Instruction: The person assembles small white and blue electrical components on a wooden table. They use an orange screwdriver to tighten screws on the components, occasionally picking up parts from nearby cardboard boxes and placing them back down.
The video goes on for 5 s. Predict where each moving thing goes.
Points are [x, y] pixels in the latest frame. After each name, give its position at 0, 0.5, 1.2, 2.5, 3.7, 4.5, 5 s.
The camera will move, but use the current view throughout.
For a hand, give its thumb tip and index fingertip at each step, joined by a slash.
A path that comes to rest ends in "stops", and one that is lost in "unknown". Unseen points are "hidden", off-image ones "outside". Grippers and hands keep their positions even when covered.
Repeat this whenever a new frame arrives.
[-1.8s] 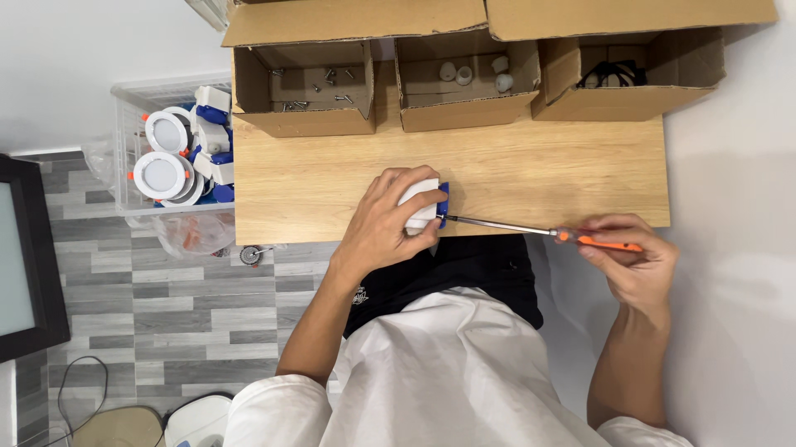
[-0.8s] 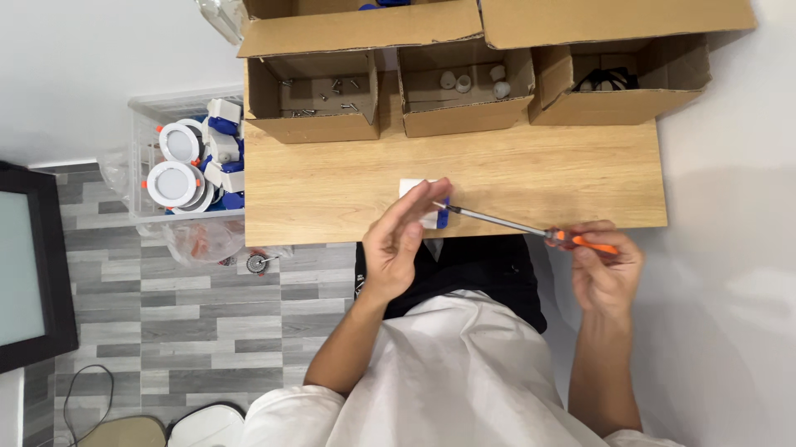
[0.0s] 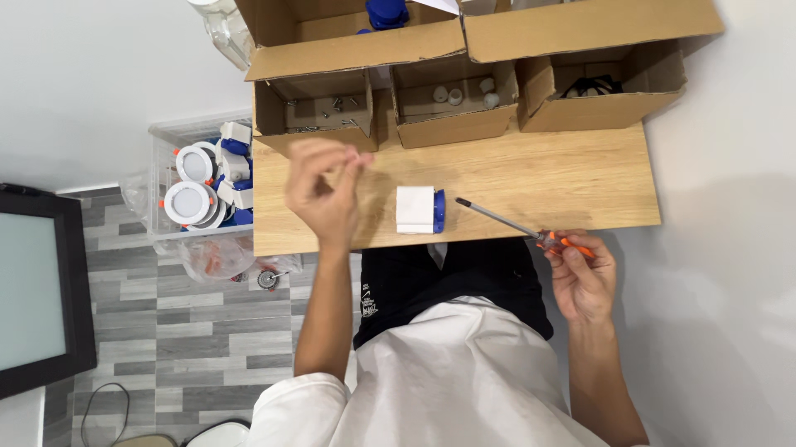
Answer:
orange-handled screwdriver: [532, 233] [549, 228] [558, 229] [544, 243] stops
left hand: [365, 151]/[356, 153] [390, 149]/[377, 147] [452, 224]/[439, 193] [448, 230]/[446, 212] stops
right hand: [567, 250]/[570, 238] [583, 248]/[584, 234] [607, 239]/[601, 234] [586, 239]/[572, 240] [581, 257]/[581, 248] [578, 246]/[577, 228] [580, 250]/[578, 233]

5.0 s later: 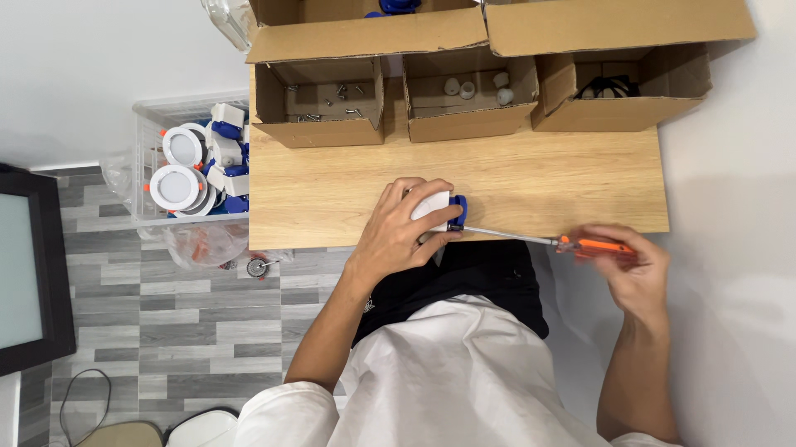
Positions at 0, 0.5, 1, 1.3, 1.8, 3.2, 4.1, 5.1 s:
right hand: [589, 254]/[587, 237] [590, 257]/[592, 242] [588, 261]/[592, 243] [594, 247]/[586, 240] [591, 246]/[587, 240] [593, 253]/[591, 237] [582, 264]/[595, 245] [587, 266]/[598, 249]

